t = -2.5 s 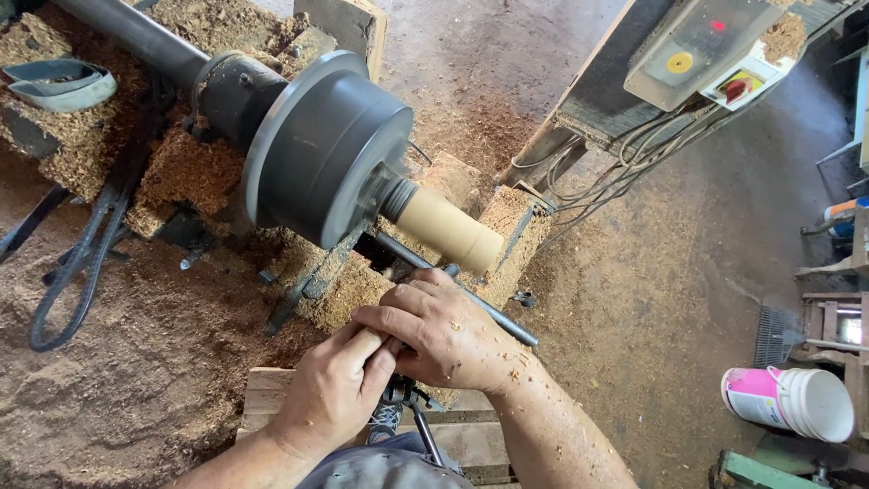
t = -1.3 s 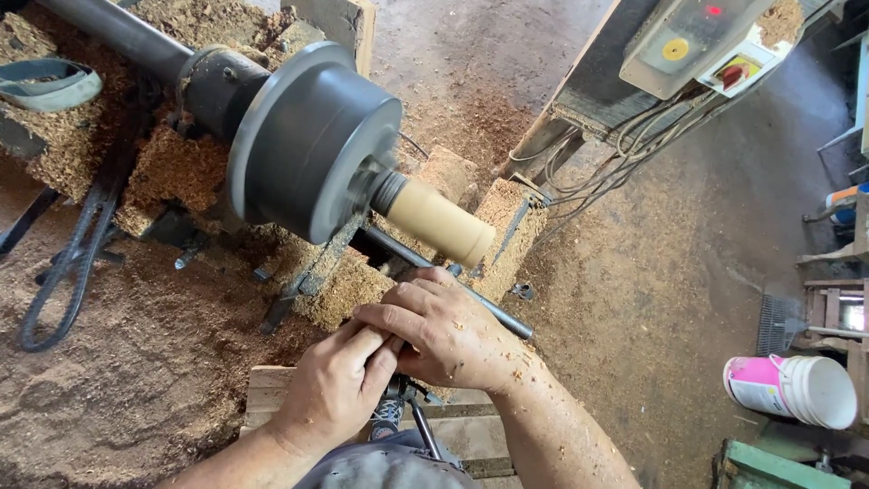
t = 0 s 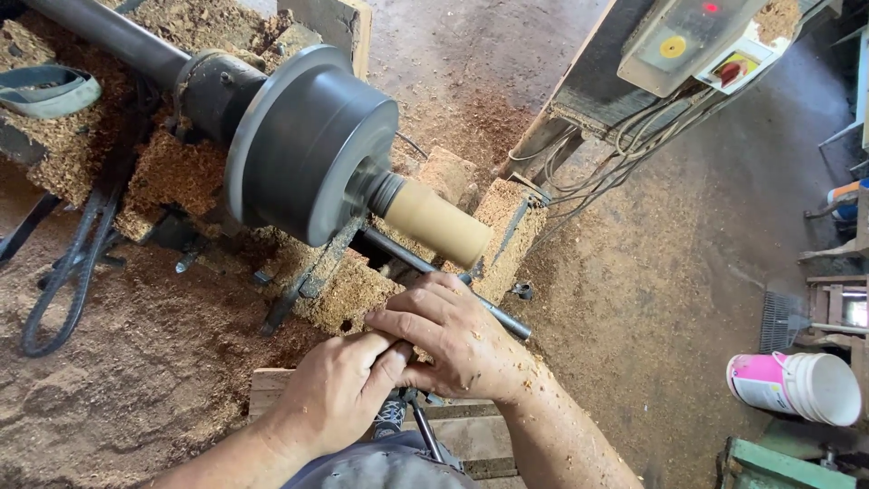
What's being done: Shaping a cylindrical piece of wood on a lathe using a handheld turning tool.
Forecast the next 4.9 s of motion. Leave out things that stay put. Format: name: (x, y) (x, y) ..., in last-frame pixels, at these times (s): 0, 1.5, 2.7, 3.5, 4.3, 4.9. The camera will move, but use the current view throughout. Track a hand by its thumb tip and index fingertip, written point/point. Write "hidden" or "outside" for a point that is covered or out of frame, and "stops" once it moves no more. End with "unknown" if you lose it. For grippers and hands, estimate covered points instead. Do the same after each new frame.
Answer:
metal wood-turning chisel: (464, 278) (447, 268) (428, 261) (453, 271) (439, 263) (430, 259)
left hand: (403, 353)/(391, 369) (393, 345)/(383, 356) (380, 344)/(373, 354) (401, 352)/(388, 359) (390, 343)/(384, 347) (385, 343)/(377, 351)
right hand: (393, 378)/(366, 318) (368, 354)/(346, 316) (347, 355)/(328, 314) (375, 355)/(356, 318) (356, 347)/(339, 311) (352, 348)/(329, 311)

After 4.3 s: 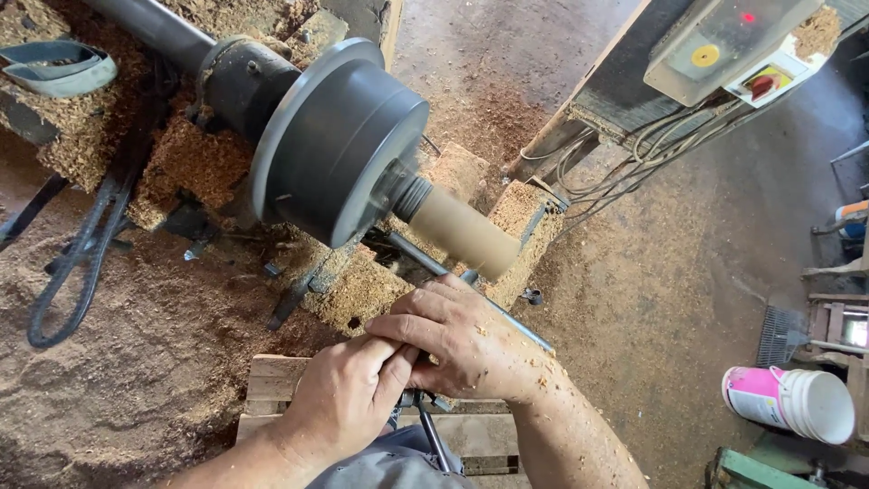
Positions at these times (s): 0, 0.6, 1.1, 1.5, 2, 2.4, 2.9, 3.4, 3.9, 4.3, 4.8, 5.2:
metal wood-turning chisel: (468, 277) (459, 273) (452, 286) (461, 316) (494, 328) (495, 310) (494, 300) (495, 298) (493, 296) (486, 294) (480, 292) (473, 286)
left hand: (411, 356)/(403, 357) (406, 356)/(395, 362) (397, 366)/(398, 369) (407, 397)/(403, 387) (448, 406)/(441, 399) (454, 392)/(444, 395) (455, 386)/(450, 392) (455, 383)/(449, 395) (454, 382)/(448, 390) (453, 377)/(448, 383) (442, 376)/(438, 388) (430, 368)/(419, 357)
right hand: (385, 366)/(367, 325) (382, 367)/(356, 324) (379, 404)/(354, 354) (385, 415)/(354, 364) (442, 426)/(401, 398) (462, 416)/(415, 395) (455, 405)/(415, 382) (456, 400)/(418, 381) (452, 395)/(414, 379) (450, 392)/(410, 377) (447, 379)/(400, 376) (423, 371)/(381, 358)

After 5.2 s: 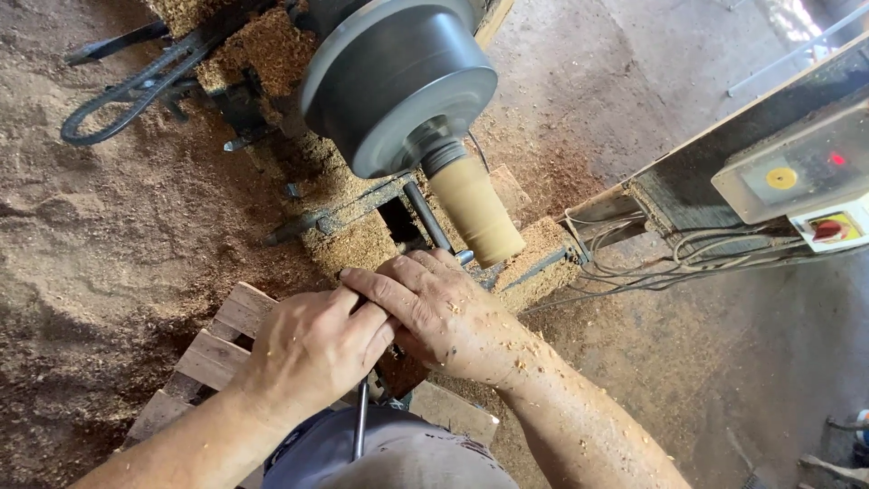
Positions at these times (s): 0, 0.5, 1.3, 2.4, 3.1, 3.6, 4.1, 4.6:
metal wood-turning chisel: (463, 257) (466, 259) (473, 267) (475, 269) (467, 256) (470, 259) stops
left hand: (387, 320)/(383, 304) (389, 317)/(381, 313) (394, 321)/(376, 328) (396, 323)/(382, 322) (386, 309)/(374, 314) (391, 313)/(373, 313) (394, 316)/(376, 316) (387, 313)/(373, 324)

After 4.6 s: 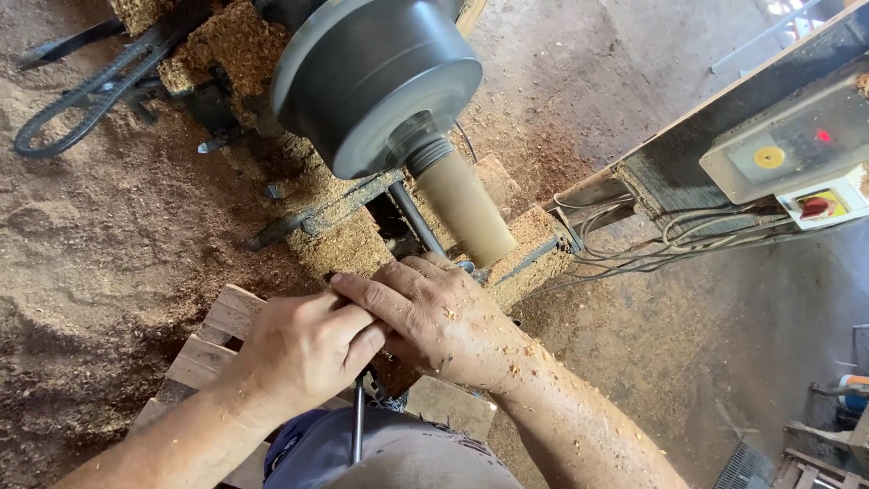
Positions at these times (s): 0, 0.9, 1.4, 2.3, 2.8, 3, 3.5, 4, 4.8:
metal wood-turning chisel: (466, 268) (454, 252) (441, 242) (425, 226) (421, 223) (421, 222) (428, 232) (425, 228) (432, 235)
left hand: (378, 322)/(364, 333) (372, 315)/(360, 324) (365, 310)/(353, 322) (359, 295)/(352, 304) (359, 293)/(349, 300) (359, 293)/(349, 296) (359, 297)/(348, 306) (360, 295)/(352, 296) (361, 299)/(348, 306)
right hand: (357, 317)/(335, 277) (351, 312)/(328, 276) (355, 309)/(315, 278) (333, 305)/(299, 265) (333, 308)/(295, 262) (331, 301)/(294, 264) (324, 302)/(295, 266) (324, 298)/(296, 259) (334, 297)/(300, 261)

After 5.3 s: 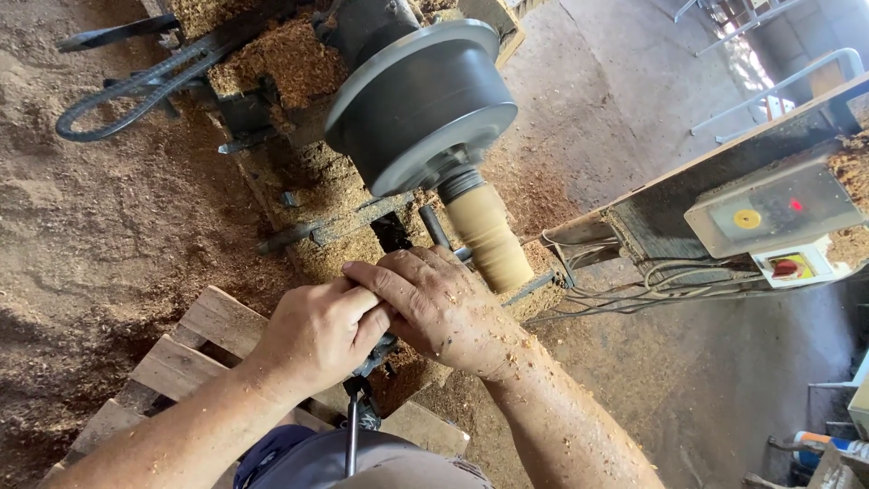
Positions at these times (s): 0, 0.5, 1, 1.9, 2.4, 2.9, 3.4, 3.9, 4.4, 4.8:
metal wood-turning chisel: (462, 254) (467, 263) (467, 261) (470, 268) (470, 264) (468, 262) (465, 255) (474, 270) stops
right hand: (372, 299)/(347, 267) (376, 307)/(353, 270) (369, 303)/(350, 268) (371, 322)/(351, 271) (377, 305)/(355, 267) (378, 304)/(351, 266) (371, 301)/(350, 263) (379, 307)/(359, 264) stops

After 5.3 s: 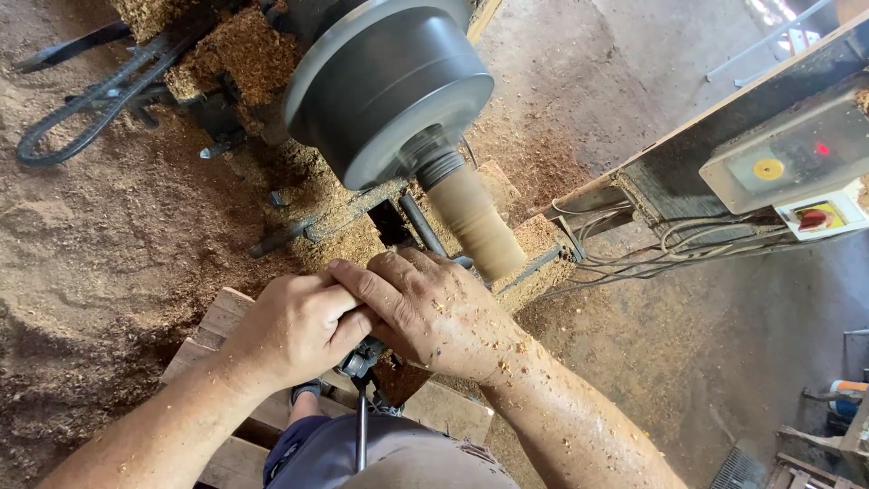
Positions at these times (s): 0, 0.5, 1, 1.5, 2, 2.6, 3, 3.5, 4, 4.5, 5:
right hand: (363, 306)/(335, 265) (361, 300)/(334, 263) (358, 300)/(326, 264) (364, 301)/(335, 262) (362, 299)/(335, 262) (362, 301)/(340, 264) (361, 300)/(341, 265) (362, 305)/(341, 264) (369, 303)/(346, 265) (373, 303)/(352, 268) (380, 306)/(353, 265)

